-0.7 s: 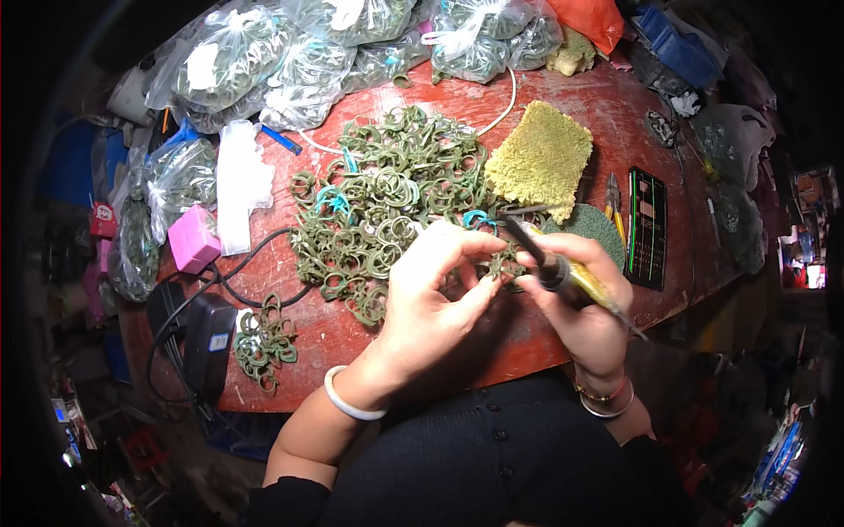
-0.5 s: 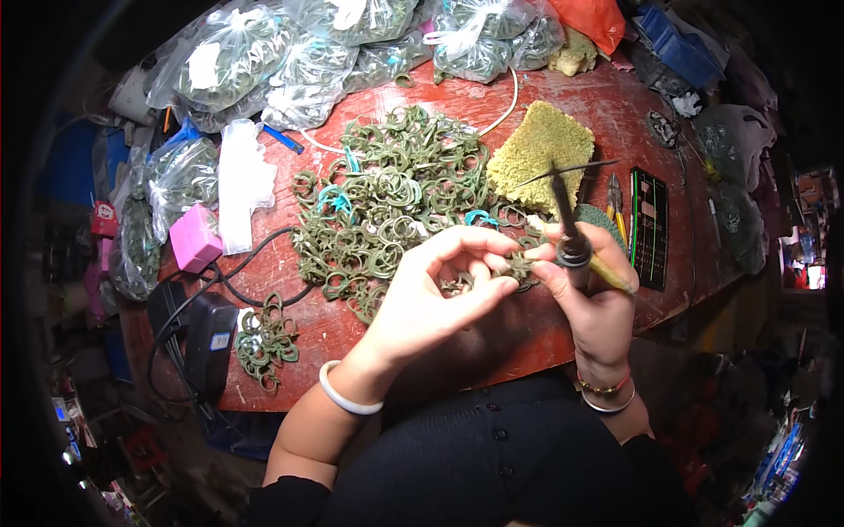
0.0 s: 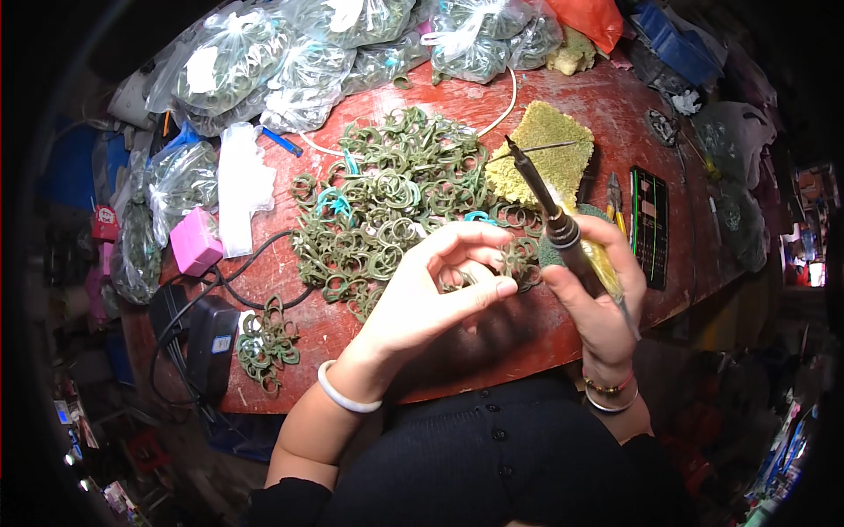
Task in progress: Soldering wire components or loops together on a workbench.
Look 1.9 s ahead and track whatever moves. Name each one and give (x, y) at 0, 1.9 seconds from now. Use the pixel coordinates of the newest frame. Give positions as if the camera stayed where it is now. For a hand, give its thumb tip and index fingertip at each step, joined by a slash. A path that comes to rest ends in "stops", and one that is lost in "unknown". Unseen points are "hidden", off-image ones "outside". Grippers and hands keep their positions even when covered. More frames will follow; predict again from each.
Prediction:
black soldering iron: (561, 229) (559, 271)
small olive-green ring: (513, 265) (478, 235)
left hand: (509, 290)/(507, 245) (489, 255)/(469, 223)
right hand: (550, 262)/(568, 226) (564, 289)/(585, 275)

